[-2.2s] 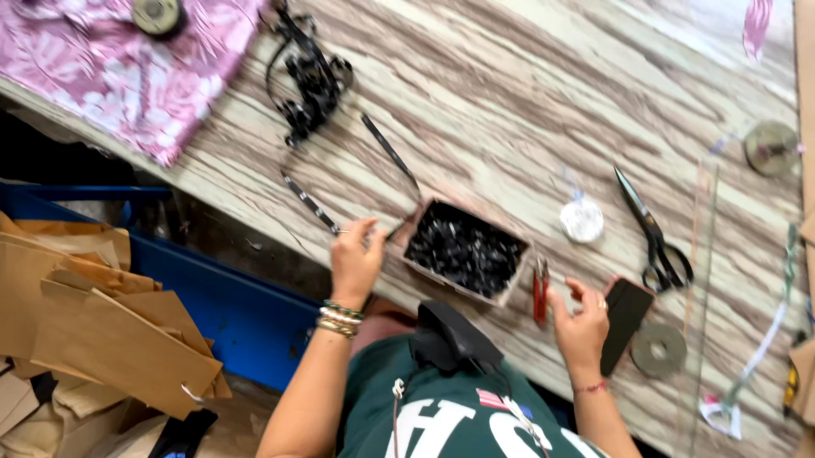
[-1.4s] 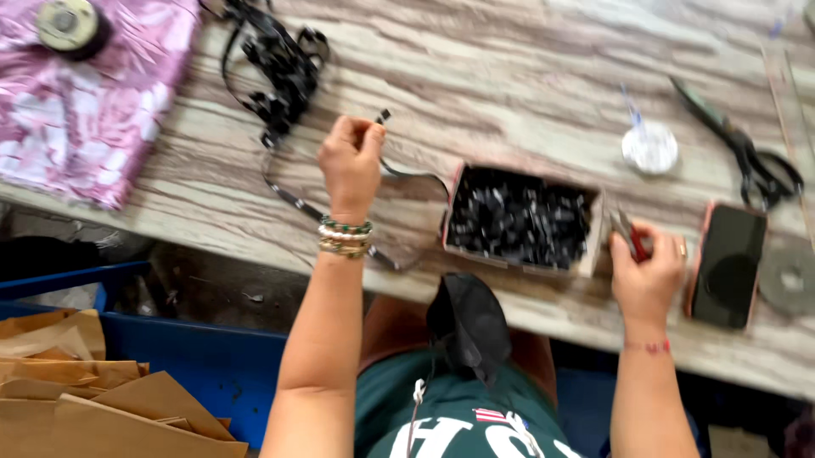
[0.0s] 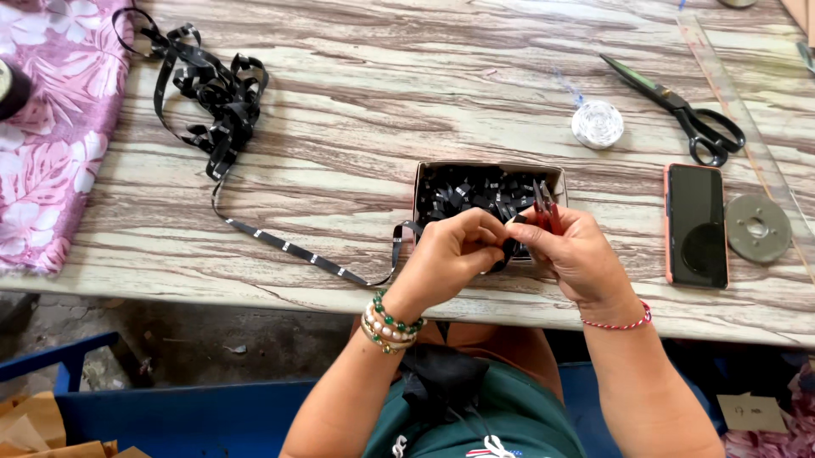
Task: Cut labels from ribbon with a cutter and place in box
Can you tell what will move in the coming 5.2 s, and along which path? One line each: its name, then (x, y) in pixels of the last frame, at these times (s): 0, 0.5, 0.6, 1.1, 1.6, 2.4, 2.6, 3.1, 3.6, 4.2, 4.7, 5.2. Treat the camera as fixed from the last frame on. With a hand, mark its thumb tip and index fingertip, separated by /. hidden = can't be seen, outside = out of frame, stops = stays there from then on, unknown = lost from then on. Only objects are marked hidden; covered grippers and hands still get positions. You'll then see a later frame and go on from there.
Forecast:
red thread snips: (546, 212) (581, 218) (569, 229) (532, 260) (514, 257) (509, 259) (508, 261) (508, 258) (544, 240) (532, 225) (515, 277) (504, 281)
left hand: (500, 252)/(505, 228) (515, 242)/(519, 218) (514, 245)/(517, 217) (498, 271)/(514, 220) (494, 281)/(510, 226) (490, 282)/(506, 230) (490, 285)/(506, 232) (492, 282)/(509, 226) (486, 256)/(502, 170) (491, 276)/(503, 245) (486, 296)/(500, 245) (482, 302)/(499, 246)
right hand: (514, 223)/(519, 221) (570, 211)/(548, 218) (566, 223)/(542, 234) (535, 242)/(522, 282) (514, 241)/(528, 290) (505, 241)/(525, 287) (504, 249)/(529, 289) (513, 251)/(517, 286) (521, 244)/(515, 232) (525, 232)/(515, 244) (515, 264)/(517, 300) (500, 267)/(519, 309)

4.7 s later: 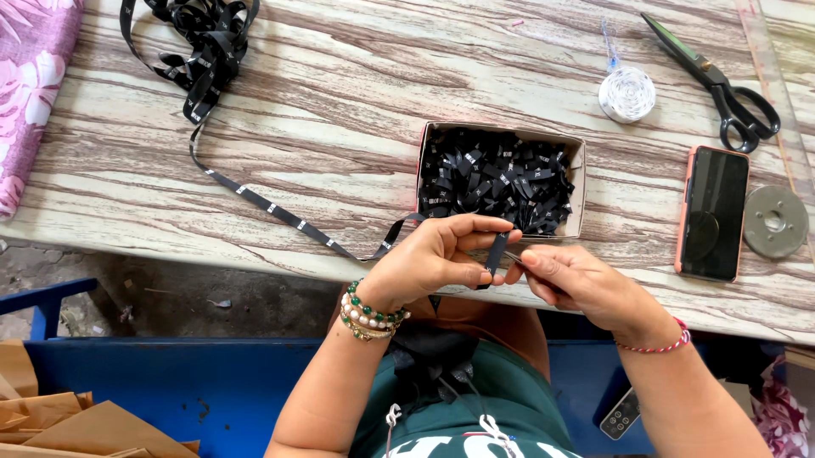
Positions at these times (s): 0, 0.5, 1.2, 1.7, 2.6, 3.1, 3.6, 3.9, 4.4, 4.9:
black printed label ribbon: (257, 200) (256, 201) (256, 201) (257, 205) (252, 212) (242, 216) stops
red thread snips: (525, 261) (513, 264) (506, 265) (552, 221) (547, 212) (519, 259) (505, 259) (503, 260) (541, 226) (542, 219)
left hand: (493, 280)/(513, 225) (487, 285)/(511, 226) (490, 285)/(516, 229) (493, 254)/(514, 171) (492, 263)/(506, 227) (487, 276)/(500, 224) (485, 278)/(501, 230) (488, 278)/(507, 229) (487, 253)/(500, 175) (493, 253)/(500, 176)
right hand: (526, 246)/(524, 286) (510, 249)/(526, 295) (503, 258)/(524, 299) (527, 233)/(523, 226) (538, 222)/(527, 230) (524, 246)/(508, 277) (505, 249)/(505, 287) (506, 252)/(505, 285) (529, 236)/(519, 239) (516, 225)/(515, 225)

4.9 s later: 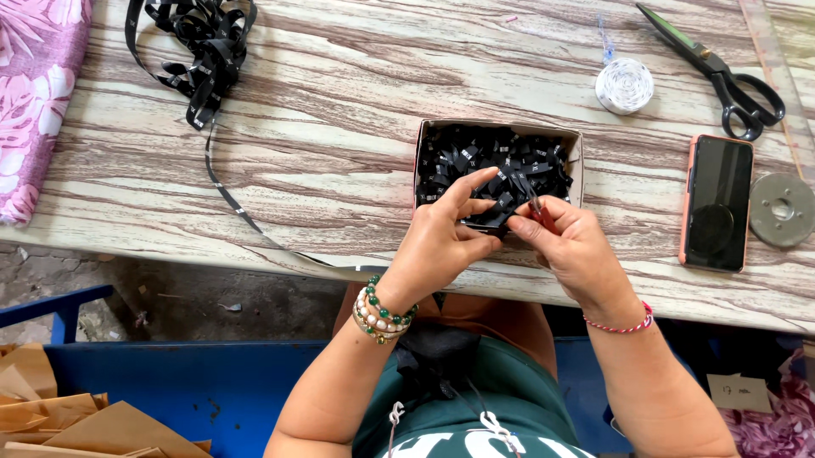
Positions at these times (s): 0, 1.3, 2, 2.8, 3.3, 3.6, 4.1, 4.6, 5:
black printed label ribbon: (242, 214) (244, 207) (248, 208) (250, 203) (254, 209) (253, 209) (254, 211) (255, 212) (263, 201)
red thread snips: (539, 211) (513, 255) (501, 261) (495, 262) (502, 252) (499, 252) (494, 254) (532, 212) (541, 207)
left hand: (490, 247)/(494, 170) (483, 266)/(499, 220) (480, 273)/(500, 220) (479, 271)/(496, 218) (477, 272)/(495, 218) (476, 270)/(493, 219) (480, 272)/(497, 221) (482, 238)/(507, 179) (490, 240)/(515, 173)
right hand: (513, 219)/(512, 219) (513, 234)/(524, 288) (495, 245)/(520, 292) (491, 247)/(517, 293) (498, 235)/(515, 284) (497, 238)/(520, 288) (493, 246)/(506, 285) (537, 214)/(519, 229) (519, 217)/(518, 216)

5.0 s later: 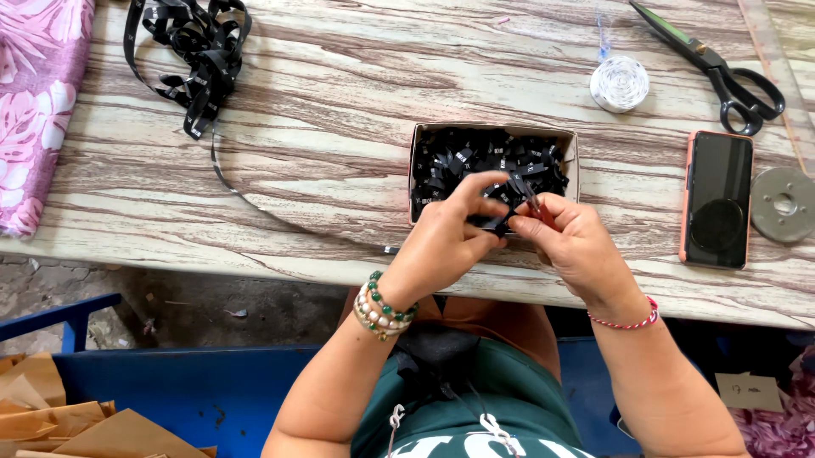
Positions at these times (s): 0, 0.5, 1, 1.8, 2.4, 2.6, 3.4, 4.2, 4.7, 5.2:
black printed label ribbon: (257, 209) (278, 200) (286, 199) (291, 196) (292, 196) (292, 194) (305, 161) (316, 165) stops
red thread snips: (535, 207) (522, 251) (509, 252) (499, 262) (516, 236) (532, 223) (534, 245) (507, 261) (502, 262) (537, 228)
left hand: (484, 242)/(507, 175) (485, 264)/(500, 224) (485, 276)/(502, 227) (481, 279)/(499, 224) (478, 257)/(499, 194) (476, 245)/(483, 158) (493, 275)/(504, 234) (492, 283)/(506, 237) (492, 285)/(509, 237) (487, 251)/(498, 167)
right hand: (514, 219)/(513, 217) (528, 234)/(516, 264) (508, 237)/(519, 283) (491, 250)/(519, 294) (523, 234)/(515, 263) (528, 230)/(516, 238) (539, 232)/(524, 257) (502, 246)/(531, 297) (504, 255)/(515, 293) (521, 236)/(515, 232)

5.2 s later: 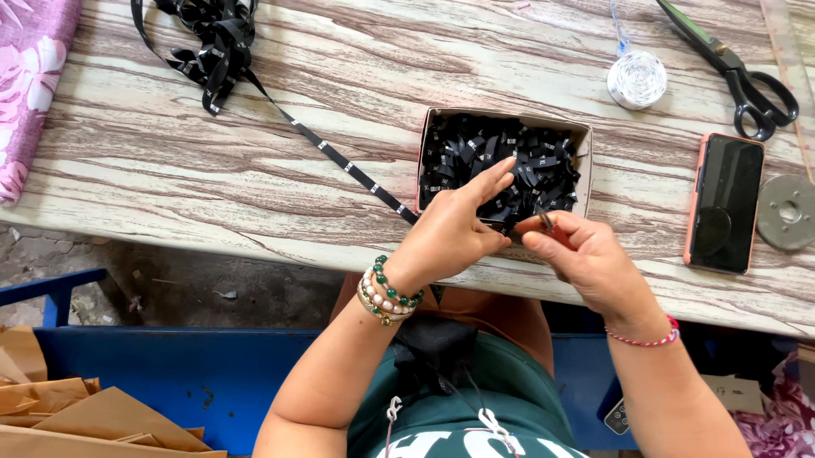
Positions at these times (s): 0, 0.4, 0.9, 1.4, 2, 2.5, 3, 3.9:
red thread snips: (548, 224) (544, 210) (519, 254) (509, 255) (523, 233) (540, 217) (542, 237) (510, 251)
left hand: (496, 245)/(513, 159) (496, 254)/(513, 212) (490, 267)/(508, 221) (490, 271)/(511, 224) (491, 265)/(513, 214) (496, 250)/(514, 174) (496, 265)/(513, 222) (494, 269)/(513, 220)
right hand: (530, 231)/(524, 227) (525, 218)/(523, 221) (524, 241)/(514, 276) (509, 243)/(521, 285) (527, 234)/(517, 262) (515, 229)/(515, 229) (547, 225)/(531, 249) (509, 239)/(529, 285)

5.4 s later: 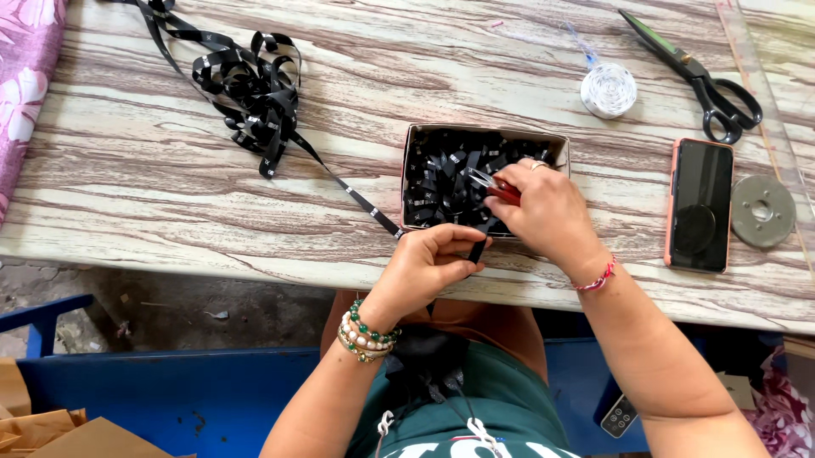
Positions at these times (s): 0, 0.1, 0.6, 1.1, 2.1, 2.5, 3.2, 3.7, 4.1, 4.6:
black printed label ribbon: (325, 168) (324, 169) (322, 164) (323, 166) (326, 167) (326, 167) (328, 166) (343, 183) stops
red thread snips: (497, 187) (509, 188) (507, 259) (491, 262) (489, 263) (489, 263) (520, 238) (531, 229) (503, 267) (494, 265)
left hand: (473, 268)/(486, 234) (473, 269)/(485, 231) (475, 276)/(484, 226) (474, 280)/(485, 227) (475, 280)/(485, 227) (475, 282)/(486, 225) (481, 265)/(492, 191) (487, 274)/(497, 241) (480, 281)/(491, 234) (480, 279)/(492, 236)
right hand: (490, 199)/(499, 182) (499, 202)/(508, 186) (514, 251)/(504, 281) (485, 244)/(512, 293) (486, 250)/(506, 291) (484, 253)/(508, 293) (498, 250)/(494, 250) (521, 238)/(515, 250) (507, 258)/(502, 289) (495, 257)/(493, 288)

